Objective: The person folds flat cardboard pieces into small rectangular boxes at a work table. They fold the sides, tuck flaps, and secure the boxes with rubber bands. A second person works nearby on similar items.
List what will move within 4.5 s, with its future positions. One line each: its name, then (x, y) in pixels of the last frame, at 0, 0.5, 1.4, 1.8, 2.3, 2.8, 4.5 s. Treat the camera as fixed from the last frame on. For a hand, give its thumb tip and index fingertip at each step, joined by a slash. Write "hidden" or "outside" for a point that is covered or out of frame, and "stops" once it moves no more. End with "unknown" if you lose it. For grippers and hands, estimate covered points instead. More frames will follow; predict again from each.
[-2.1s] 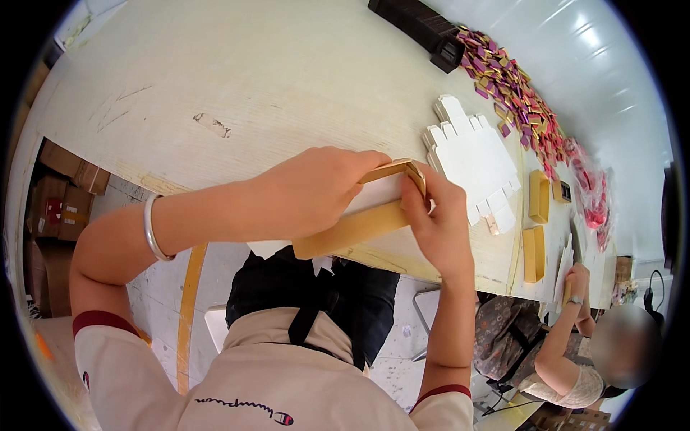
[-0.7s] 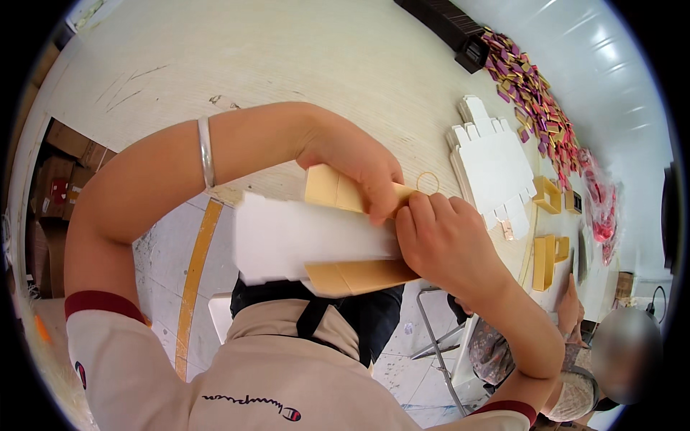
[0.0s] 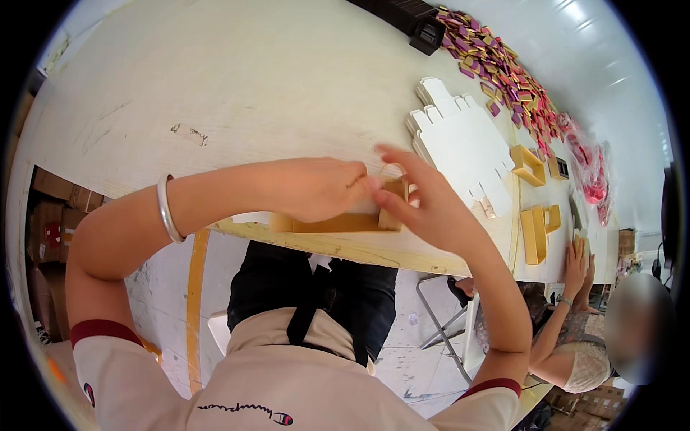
partly folded gold and white cardboard box: (340, 215) (336, 237) (418, 214) (395, 179) (367, 199) (362, 200) (360, 174)
assembled gold cardboard box: (527, 165) (527, 165) (527, 165) (527, 165) (527, 165) (527, 165) (442, 223)
left hand: (375, 185)/(355, 192) (379, 187)/(404, 160) (376, 189)/(396, 147) (330, 138)/(337, 129) (330, 171)/(332, 162) (316, 178)/(320, 173) (382, 227)/(406, 184)
right hand: (382, 187)/(383, 159) (389, 204)/(388, 174) (412, 186)/(416, 144) (439, 197)/(429, 165) (400, 204)/(402, 198) (379, 197)/(381, 194) (434, 267)/(425, 249)

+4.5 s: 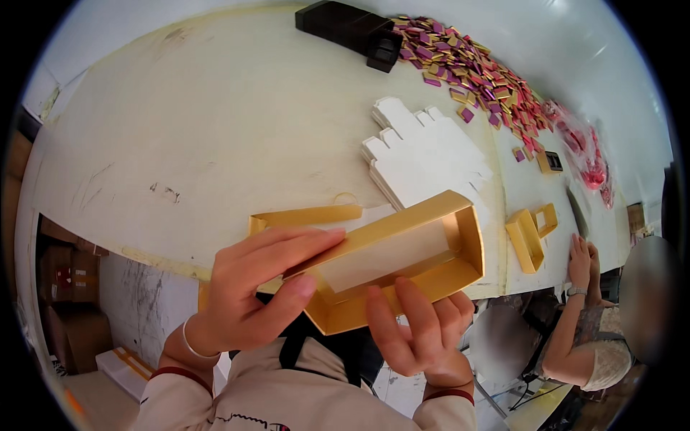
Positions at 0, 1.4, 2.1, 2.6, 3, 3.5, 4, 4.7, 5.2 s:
partly folded gold and white cardboard box: (313, 219) (313, 219) (313, 219) (313, 219) (313, 232) (309, 237) (314, 264) (312, 241) (309, 246)
assembled gold cardboard box: (388, 262) (401, 291) (394, 292) (412, 273) (460, 281) (460, 259) stops
left hand: (308, 279)/(332, 233) (307, 323)/(332, 243) (307, 316)/(334, 249) (320, 274)/(332, 219) (257, 221)/(264, 187) (266, 222)/(266, 213) (291, 242)/(291, 236) (276, 230)/(277, 203) (268, 219)/(275, 194)
right hand: (386, 306)/(370, 291) (369, 335)/(359, 323) (368, 335)/(358, 325) (393, 313)/(384, 301) (439, 303)/(447, 290) (425, 302)/(428, 288) (359, 251)/(338, 221) (354, 223)/(350, 205) (352, 252)/(338, 229)

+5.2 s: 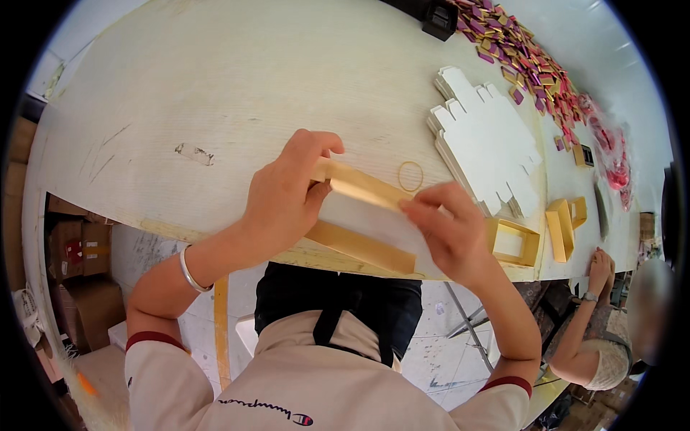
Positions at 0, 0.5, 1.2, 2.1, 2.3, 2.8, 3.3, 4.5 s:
partly folded gold and white cardboard box: (364, 218) (364, 228) (368, 235) (368, 241) (372, 238) stops
left hand: (322, 186)/(335, 159) (335, 212)/(344, 189) (324, 210)/(336, 195) (354, 220)/(358, 212) (357, 214)/(355, 206) (355, 212)/(348, 199) (352, 212)/(354, 210) (354, 205)/(359, 201)
right hand: (415, 227)/(407, 202) (400, 222)/(395, 207) (388, 229)/(379, 203) (406, 235)/(395, 219) (407, 241)/(399, 231) (406, 238)/(408, 233) (415, 226)/(414, 217) (394, 270)/(403, 258)

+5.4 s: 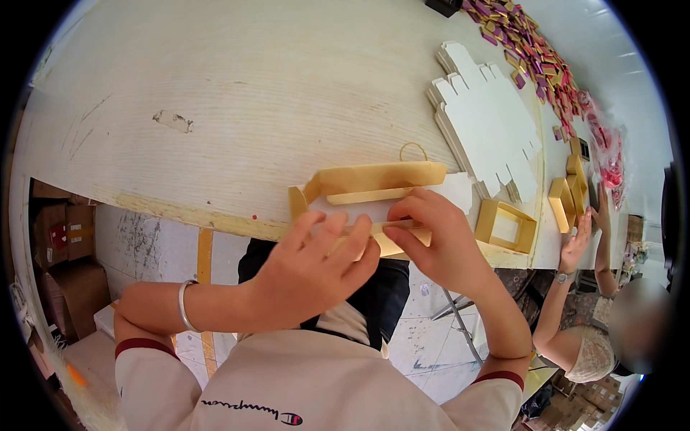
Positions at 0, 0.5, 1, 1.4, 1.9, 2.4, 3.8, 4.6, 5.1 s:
partly folded gold and white cardboard box: (372, 205) (378, 206) (376, 206) (376, 204) (376, 201) (367, 204) (366, 221) (368, 239) (366, 231)
left hand: (345, 257)/(361, 245) (335, 246)/(358, 232) (337, 256)/(354, 237) (337, 244)/(344, 232) (327, 226)/(328, 232) (316, 211)/(311, 222) (347, 153)/(361, 141) (348, 185)/(360, 159) (346, 154)/(356, 150)
right hand: (395, 231)/(398, 223) (404, 240)/(398, 228) (397, 239)/(394, 224) (403, 255)/(398, 230) (402, 247)/(399, 229) (387, 203)/(402, 179) (397, 188)/(398, 154) (377, 196)/(377, 163) (387, 184)/(384, 160)

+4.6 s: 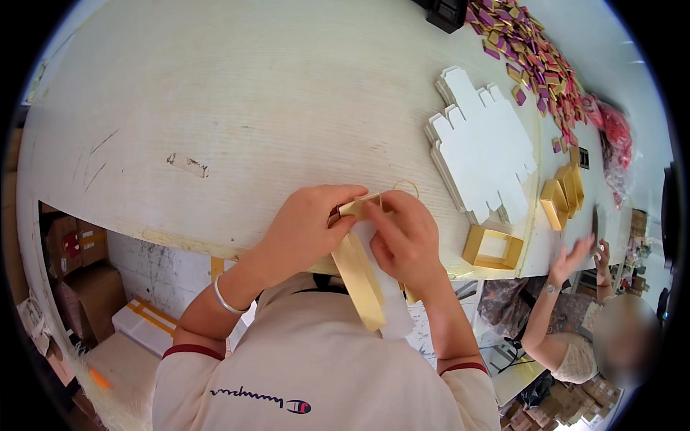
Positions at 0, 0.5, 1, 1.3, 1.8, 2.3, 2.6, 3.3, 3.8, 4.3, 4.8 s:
partly folded gold and white cardboard box: (369, 264) (367, 257) (370, 263) (369, 264) (377, 253) (371, 249) (367, 249) (364, 257) (364, 258) (369, 252) (367, 260)
left hand: (352, 219)/(362, 193) (349, 192)/(359, 184) (358, 199)/(354, 199) (351, 194)/(343, 201) (360, 207)/(359, 199) (356, 200)/(360, 184) (354, 197)/(362, 171) (352, 203)/(367, 175) (331, 202)/(351, 186) (342, 199)/(349, 190) (350, 206)/(358, 206)
right hand: (377, 224)/(377, 201) (386, 213)/(383, 196) (384, 198)/(383, 192) (374, 192)/(379, 188) (387, 195)/(399, 189) (373, 199)/(380, 190) (379, 216)/(374, 200) (379, 221)/(376, 220) (369, 222)/(363, 216) (399, 204)/(404, 175) (383, 207)/(384, 180)

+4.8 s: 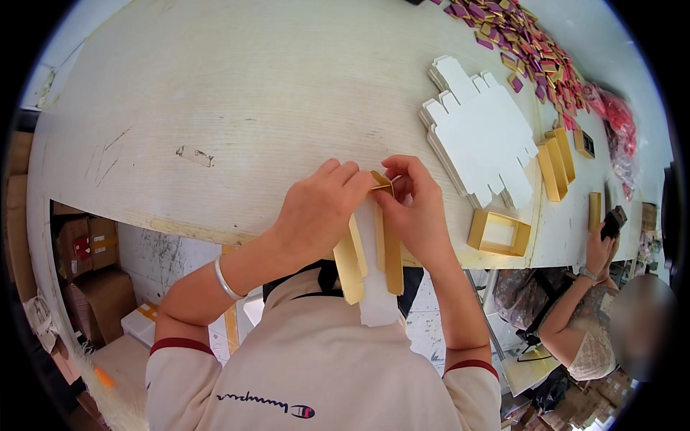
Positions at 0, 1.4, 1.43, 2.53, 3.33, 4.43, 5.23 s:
partly folded gold and white cardboard box: (369, 246) (362, 252) (361, 252) (379, 246) (356, 258) (355, 258) (352, 253)
left hand: (350, 192)/(357, 190) (330, 203)/(330, 198) (329, 205)/(330, 200) (352, 206)/(346, 200) (349, 206)/(346, 204) (343, 207)/(347, 201) (344, 198)/(348, 190)
right hand: (384, 193)/(383, 166) (365, 193)/(362, 183) (365, 193)/(362, 183) (376, 198)/(376, 181) (388, 213)/(390, 206) (383, 212)/(383, 203) (372, 211)/(374, 188)

